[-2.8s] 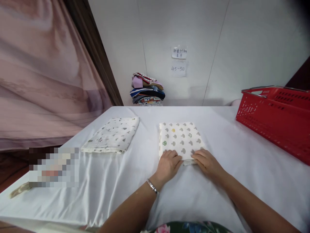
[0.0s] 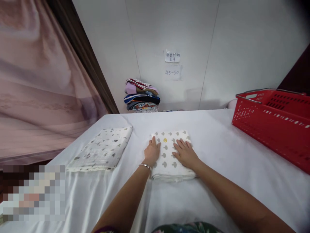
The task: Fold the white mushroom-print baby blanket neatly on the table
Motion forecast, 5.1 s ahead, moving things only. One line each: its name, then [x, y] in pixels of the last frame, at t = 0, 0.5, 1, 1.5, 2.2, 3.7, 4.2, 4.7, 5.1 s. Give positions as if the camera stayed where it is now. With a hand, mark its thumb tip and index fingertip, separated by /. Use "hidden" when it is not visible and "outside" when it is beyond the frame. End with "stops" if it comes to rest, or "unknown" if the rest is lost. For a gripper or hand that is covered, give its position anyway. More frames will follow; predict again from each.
white mushroom-print baby blanket: [171, 154] [171, 154] [174, 154] [161, 151] [162, 150] [162, 150] [162, 151] stops
left hand: [159, 143]/[154, 137] [164, 151]/[162, 145] [158, 148]/[151, 142] [150, 141]/[147, 137] [172, 148]/[174, 148] [160, 134]/[157, 128] [160, 134]/[157, 128] [159, 127]/[157, 127] [158, 127]/[156, 129]
right hand: [174, 153]/[174, 145] [174, 153]/[173, 145] [190, 149]/[193, 140] [183, 159]/[184, 148] [188, 154]/[186, 150] [181, 139]/[182, 139] [180, 137]/[182, 138] [180, 138]/[182, 138] [184, 139]/[183, 136]

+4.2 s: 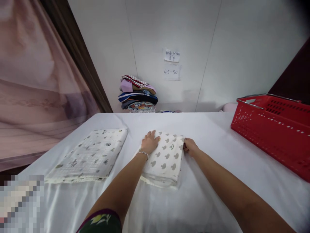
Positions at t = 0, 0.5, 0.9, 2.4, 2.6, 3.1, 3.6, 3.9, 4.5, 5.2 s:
left hand: [158, 137]/[155, 131] [158, 129]/[155, 129] [156, 129]/[154, 131] [154, 142]/[148, 141] [154, 142]/[148, 143] [154, 142]/[148, 144] [152, 145]/[147, 146] [150, 147]/[145, 147] [149, 147]/[144, 148] [170, 145]/[169, 139]
right hand: [180, 141]/[182, 141] [180, 142]/[182, 142] [185, 143]/[183, 140] [183, 150]/[186, 140] [184, 151]/[188, 141] [181, 160]/[188, 146] [181, 165]/[190, 150] [179, 169]/[188, 152] [184, 152]/[194, 144] [187, 147]/[193, 141]

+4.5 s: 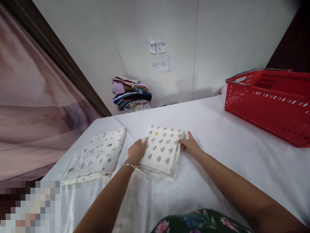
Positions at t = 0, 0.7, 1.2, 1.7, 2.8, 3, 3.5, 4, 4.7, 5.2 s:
left hand: [146, 142]/[143, 143] [165, 136]/[163, 131] [179, 138]/[180, 131] [182, 142]/[181, 134] [181, 161]/[177, 148] [181, 172]/[175, 155] [141, 168]/[143, 161] [132, 164]/[138, 158] [143, 165]/[145, 163] [142, 165]/[144, 163]
right hand: [179, 140]/[189, 132] [182, 136]/[188, 129] [182, 136]/[187, 129] [184, 137]/[186, 130] [185, 137]/[180, 131] [172, 153]/[167, 147] [166, 179]/[160, 170] [161, 171]/[161, 172] [158, 168]/[155, 166] [158, 170]/[158, 171]

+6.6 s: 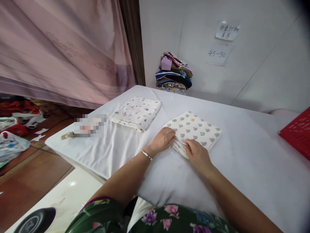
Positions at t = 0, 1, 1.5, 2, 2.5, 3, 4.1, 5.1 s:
right hand: [188, 146]/[184, 144] [191, 149]/[182, 142] [189, 150]/[182, 146] [187, 149]/[182, 146] [189, 148]/[183, 142] [185, 150]/[181, 147] stops

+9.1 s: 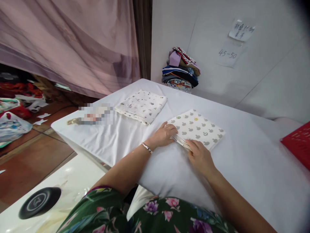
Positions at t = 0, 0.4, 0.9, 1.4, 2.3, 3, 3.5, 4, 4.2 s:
left hand: [173, 139]/[177, 134] [176, 134]/[178, 132] [173, 135]/[176, 133] [166, 130]/[171, 128] [183, 140]/[188, 133] [182, 142]/[188, 134] [183, 143]/[188, 135] [173, 127]/[167, 117] [173, 126]/[166, 117]
right hand: [192, 150]/[185, 141] [193, 148]/[187, 139] [190, 150]/[183, 144] [190, 152]/[182, 144] [194, 140]/[193, 128] [179, 121]/[180, 113] [185, 126]/[184, 119] [214, 130]/[214, 126] [216, 130]/[214, 128]

